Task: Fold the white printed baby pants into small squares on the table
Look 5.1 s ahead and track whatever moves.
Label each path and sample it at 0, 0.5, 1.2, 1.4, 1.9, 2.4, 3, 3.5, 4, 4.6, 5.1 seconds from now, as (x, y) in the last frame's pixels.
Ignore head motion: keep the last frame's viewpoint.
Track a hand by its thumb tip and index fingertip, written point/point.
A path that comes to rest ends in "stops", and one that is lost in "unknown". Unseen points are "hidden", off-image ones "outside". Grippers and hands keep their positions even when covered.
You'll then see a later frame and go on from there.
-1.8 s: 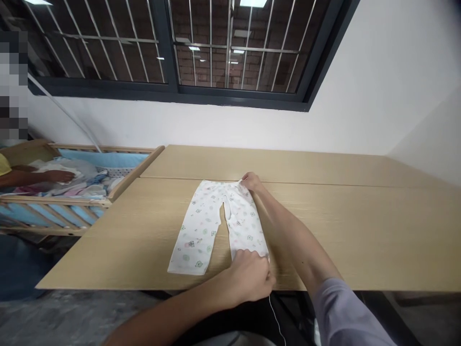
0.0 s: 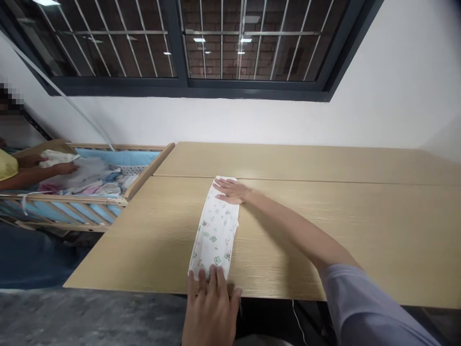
white printed baby pants: (216, 229) (216, 229) (229, 234) (227, 217) (225, 209) (225, 208) (225, 208) (231, 214) (232, 201) stops
left hand: (227, 299)/(229, 275) (207, 270)/(209, 268) (214, 271)/(217, 270) (215, 206)/(215, 208) (218, 191)/(215, 189) (236, 242)/(224, 226) (228, 240)/(225, 226) (219, 234)/(222, 236) (216, 195)/(218, 194) (237, 209)/(227, 191) (234, 213)/(228, 193)
right hand: (217, 199)/(211, 189) (221, 251)/(213, 245) (253, 271)/(240, 271) (240, 203)/(235, 206) (231, 184)/(229, 184) (214, 220)/(203, 209) (224, 200)/(218, 192) (251, 234)/(245, 234) (245, 190)/(242, 192) (234, 209)/(229, 194) (240, 214)/(236, 195)

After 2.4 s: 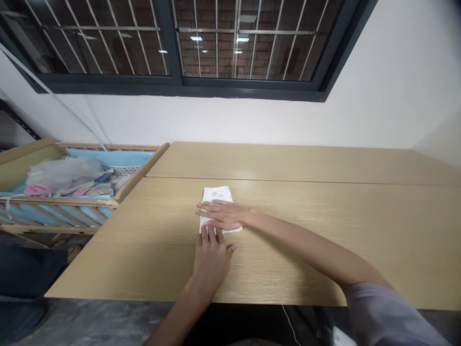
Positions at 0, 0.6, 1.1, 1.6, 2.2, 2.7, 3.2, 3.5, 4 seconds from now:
white printed baby pants: (218, 209) (218, 209) (225, 217) (226, 202) (227, 203) (227, 203) (229, 196) (228, 204) (226, 209)
left hand: (229, 245)/(218, 229) (221, 243)/(218, 229) (211, 237)/(215, 239) (209, 196)/(212, 195) (231, 211)/(222, 193) (228, 215)/(222, 195) (217, 201)/(219, 197) (220, 205)/(212, 195) (220, 212)/(214, 207)
right hand: (207, 223)/(196, 211) (218, 202)/(211, 193) (244, 237)/(238, 237) (239, 192)/(236, 193) (228, 211)/(223, 196) (234, 216)/(230, 197) (239, 199)/(238, 186) (233, 188)/(237, 177) (227, 194)/(230, 186)

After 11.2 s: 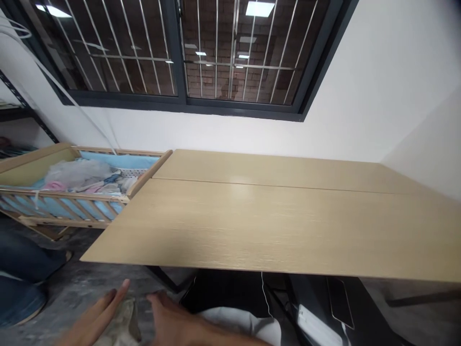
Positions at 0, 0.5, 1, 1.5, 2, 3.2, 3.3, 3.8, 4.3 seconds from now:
white printed baby pants: (121, 325) (108, 310) (214, 236) (221, 218) (222, 220) (204, 226) (203, 225) (204, 220) (204, 220)
right hand: outside/(144, 297) (143, 303)/(144, 296) (247, 195)/(243, 194) (244, 182)/(244, 182) (242, 186)/(243, 186) (204, 181)/(207, 180) (200, 181)/(203, 179) (194, 233)/(186, 220) (207, 189)/(205, 180)

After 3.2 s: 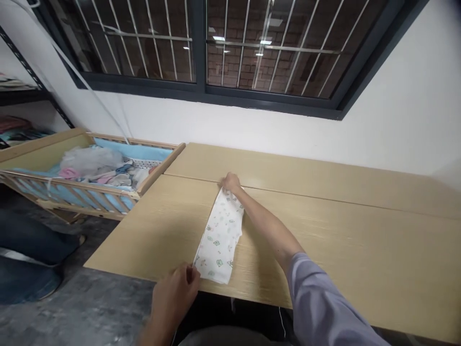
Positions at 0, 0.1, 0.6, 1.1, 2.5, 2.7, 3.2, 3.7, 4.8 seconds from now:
white printed baby pants: (220, 235) (219, 235) (222, 230) (222, 230) (232, 211) (232, 211) (233, 209) (233, 209) (232, 199)
left hand: (194, 267)/(192, 279) (198, 270)/(195, 271) (217, 297)/(217, 268) (215, 291)/(215, 268) (227, 188)/(228, 189) (228, 189)/(228, 187) (228, 245)/(224, 232) (226, 243)/(224, 229) (219, 192)/(220, 191)
right hand: (221, 182)/(224, 181) (218, 183)/(221, 179) (211, 246)/(201, 228) (225, 192)/(222, 181) (243, 190)/(239, 192) (242, 190)/(238, 191) (217, 229)/(209, 215) (229, 198)/(225, 187) (243, 191)/(242, 189)

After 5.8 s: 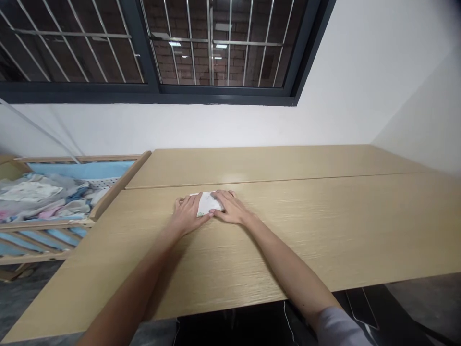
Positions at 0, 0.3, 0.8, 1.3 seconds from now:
white printed baby pants: (207, 204) (209, 200) (218, 214) (216, 213)
left hand: (211, 214)/(202, 194) (202, 208)/(204, 200) (213, 213)/(205, 205) (233, 234)/(223, 220)
right hand: (213, 211)/(211, 194) (221, 206)/(216, 193) (216, 194)/(226, 185) (207, 203)/(199, 196)

